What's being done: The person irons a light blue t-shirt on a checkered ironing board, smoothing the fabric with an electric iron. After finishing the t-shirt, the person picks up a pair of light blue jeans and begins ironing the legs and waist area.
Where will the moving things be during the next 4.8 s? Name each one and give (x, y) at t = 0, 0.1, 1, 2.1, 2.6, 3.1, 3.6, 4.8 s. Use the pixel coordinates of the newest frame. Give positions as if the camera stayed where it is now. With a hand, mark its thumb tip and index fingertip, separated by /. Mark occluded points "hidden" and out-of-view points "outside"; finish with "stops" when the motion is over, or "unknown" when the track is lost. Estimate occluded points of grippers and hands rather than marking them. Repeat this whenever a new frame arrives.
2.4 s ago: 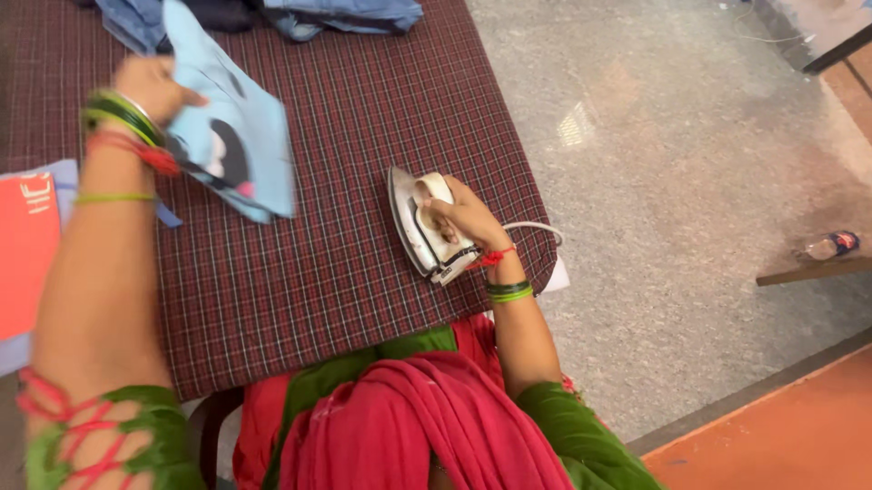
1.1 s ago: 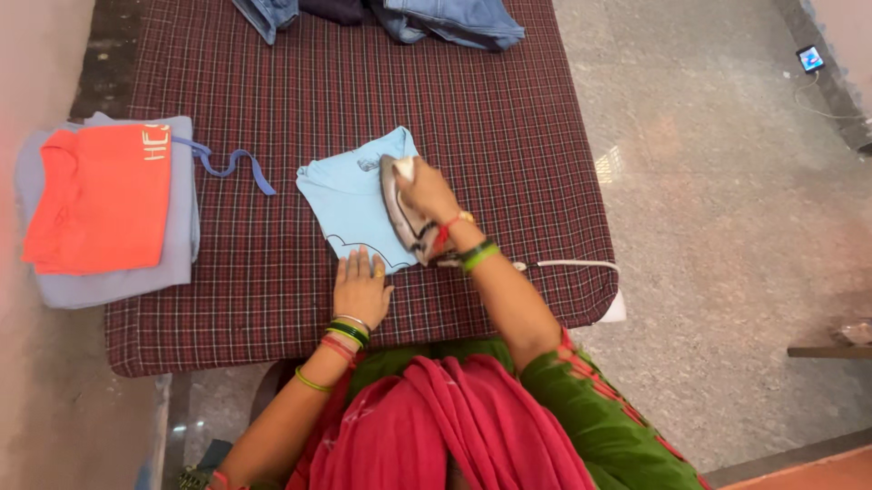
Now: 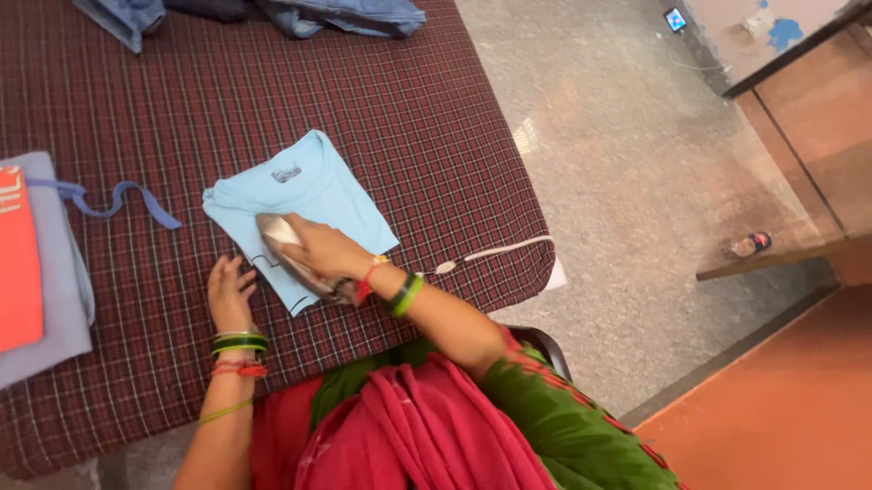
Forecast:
cream and steel electric iron: (302, 256) (291, 251) (269, 239) (276, 256) (240, 243) (269, 255) (280, 271) (283, 208)
left hand: (231, 267)/(226, 256) (221, 271)/(221, 261) (230, 270)/(233, 263) (207, 190)/(204, 190) (166, 176)/(166, 171) (208, 191)/(198, 191) (208, 187)/(199, 192) (260, 232)/(226, 205)
right hand: (278, 249)/(280, 220) (257, 235)/(266, 212) (235, 214)/(247, 193) (251, 245)/(258, 223) (203, 225)/(214, 205) (242, 237)/(253, 216) (258, 265)/(260, 239) (259, 177)/(275, 162)

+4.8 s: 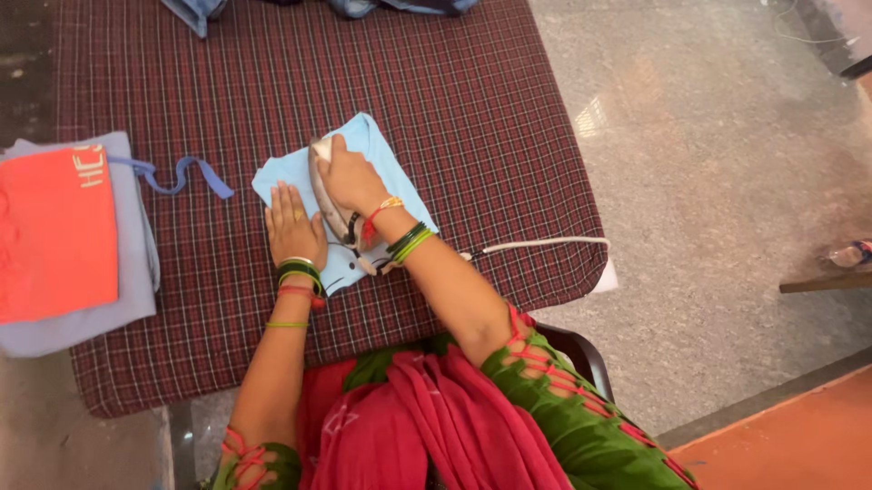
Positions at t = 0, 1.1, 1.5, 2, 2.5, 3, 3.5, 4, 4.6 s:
cream and steel electric iron: (341, 193) (383, 223) (373, 183) (403, 190) (396, 167) (442, 237) (383, 249) (369, 258) (421, 222)
left hand: (318, 214)/(290, 187) (349, 204)/(310, 176) (349, 197)/(295, 176) (337, 177)/(271, 162) (335, 174)/(271, 158) (335, 230)/(294, 195) (323, 277)/(298, 252) (294, 241)/(285, 238) (334, 258)/(310, 220)
right hand: (321, 162)/(337, 149) (377, 201)/(392, 188) (366, 151)/(383, 138) (393, 155)/(414, 143) (389, 134)/(407, 118) (431, 220)/(441, 196) (377, 249)/(369, 232) (354, 270)/(352, 249) (399, 215)/(424, 201)

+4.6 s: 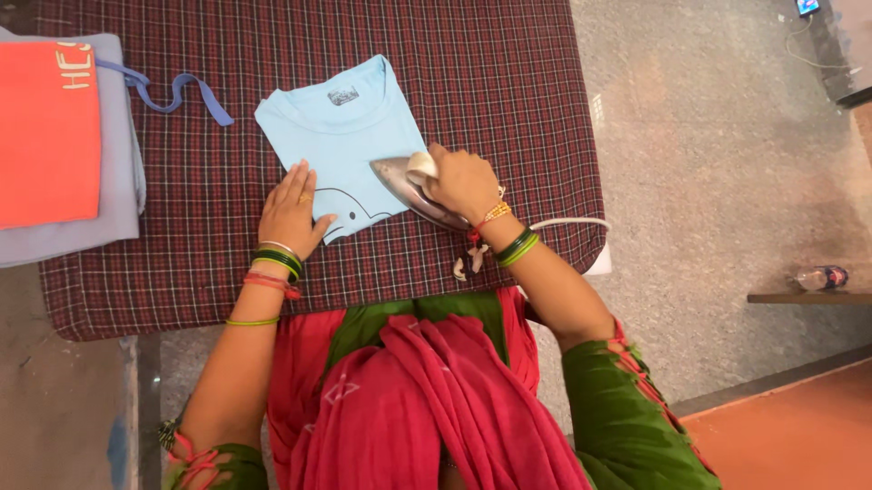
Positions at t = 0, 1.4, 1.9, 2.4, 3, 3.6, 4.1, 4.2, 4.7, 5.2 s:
cream and steel electric iron: (428, 188) (387, 184) (399, 167) (409, 133) (434, 223) (348, 157) (360, 173) (380, 193) (395, 157) (415, 153)
left hand: (330, 212)/(309, 168) (339, 239)/(292, 171) (339, 237)/(290, 171) (340, 240)/(292, 173) (340, 225)/(294, 171) (334, 221)/(298, 172) (336, 216)/(299, 168) (337, 214)/(305, 167) (357, 148)/(314, 110) (341, 116)/(284, 86)
right hand: (406, 178)/(434, 166) (377, 155)/(400, 150) (391, 127)/(415, 123) (404, 90)/(426, 91) (422, 202)/(434, 188) (333, 123)/(352, 112) (347, 141)/(365, 130) (366, 165)/(383, 153) (388, 124)/(411, 116) (408, 118)/(431, 103)

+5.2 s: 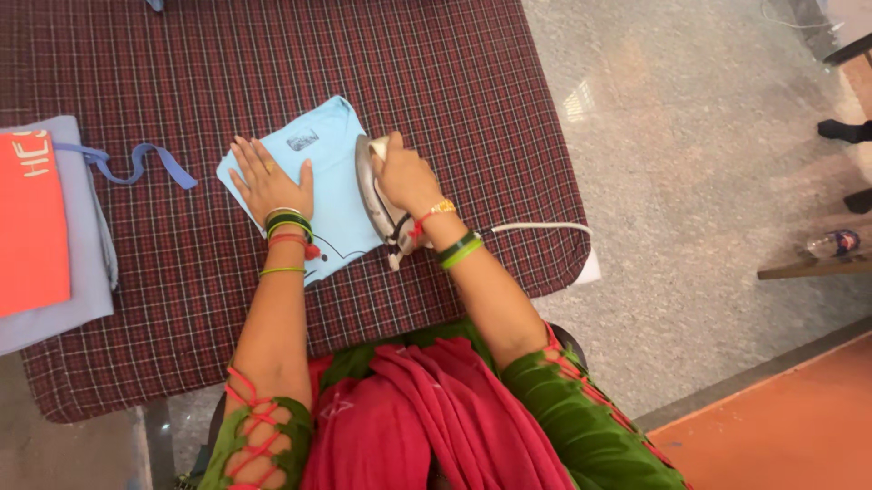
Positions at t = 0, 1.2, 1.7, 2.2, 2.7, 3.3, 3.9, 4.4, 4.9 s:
light blue t-shirt: (316, 188) (316, 188) (307, 197) (280, 202) (253, 263) outside outside outside outside
cream and steel electric iron: (386, 189) (468, 172) (476, 174) (481, 181) (491, 193) stops
left hand: (309, 162)/(249, 142) (328, 257)/(339, 246) (312, 238)/(311, 235) (267, 216)/(264, 207) (258, 242)/(252, 226) outside (52, 224)/(4, 211) unknown
right hand: (374, 157)/(396, 137) (480, 177)/(490, 158) (495, 165)/(491, 164) (500, 175)/(510, 171) (372, 239)/(361, 201) outside (282, 279)/(272, 280) (413, 290)/(403, 285) (488, 233)/(481, 229)

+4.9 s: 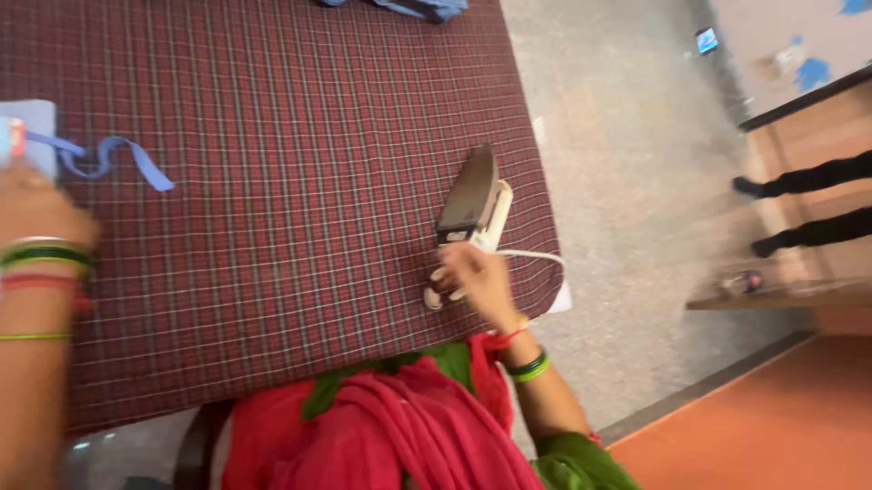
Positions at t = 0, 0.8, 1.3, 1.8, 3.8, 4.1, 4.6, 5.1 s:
cream and steel electric iron: (474, 207) (474, 207) (474, 207) (474, 207) (474, 207) (474, 207) (451, 216) (298, 248)
light blue jeans: (416, 7) (416, 7) outside outside (264, 75) (333, 151) (322, 145) (325, 138)
left hand: (93, 202)/(42, 147) (277, 175)/(229, 134) (276, 138)/(224, 99) (256, 134)/(222, 108) outside (143, 240)/(127, 229) (187, 266)/(137, 242) (189, 261)/(140, 211)
right hand: (457, 258)/(449, 254) (497, 129)/(501, 125) outside outside outside (521, 143)/(526, 144) (472, 223)/(473, 219) (323, 237)/(312, 193)

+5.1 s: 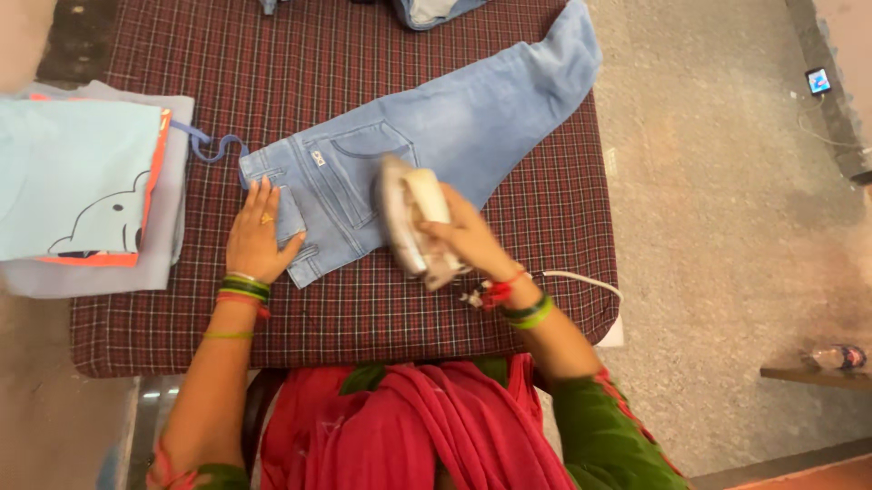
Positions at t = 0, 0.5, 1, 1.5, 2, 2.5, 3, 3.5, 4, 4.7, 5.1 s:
cream and steel electric iron: (416, 222) (317, 195) (370, 238) (349, 163) (382, 186) (362, 150) (386, 167) (399, 156) (421, 138) (474, 154) (485, 178)
left hand: (303, 234)/(274, 187) (297, 233)/(264, 183) (296, 233)/(265, 184) (296, 228)/(264, 179) (338, 187)/(309, 151) stops
right hand: (421, 226)/(416, 186) (306, 182)/(306, 132) (367, 227)/(371, 180) (338, 131)/(353, 101) (379, 174)/(387, 142) (354, 126)/(367, 108) (389, 159)/(392, 133) (398, 141)/(407, 108) (421, 126)/(427, 99) (465, 136)/(476, 120) (477, 165)/(483, 143)

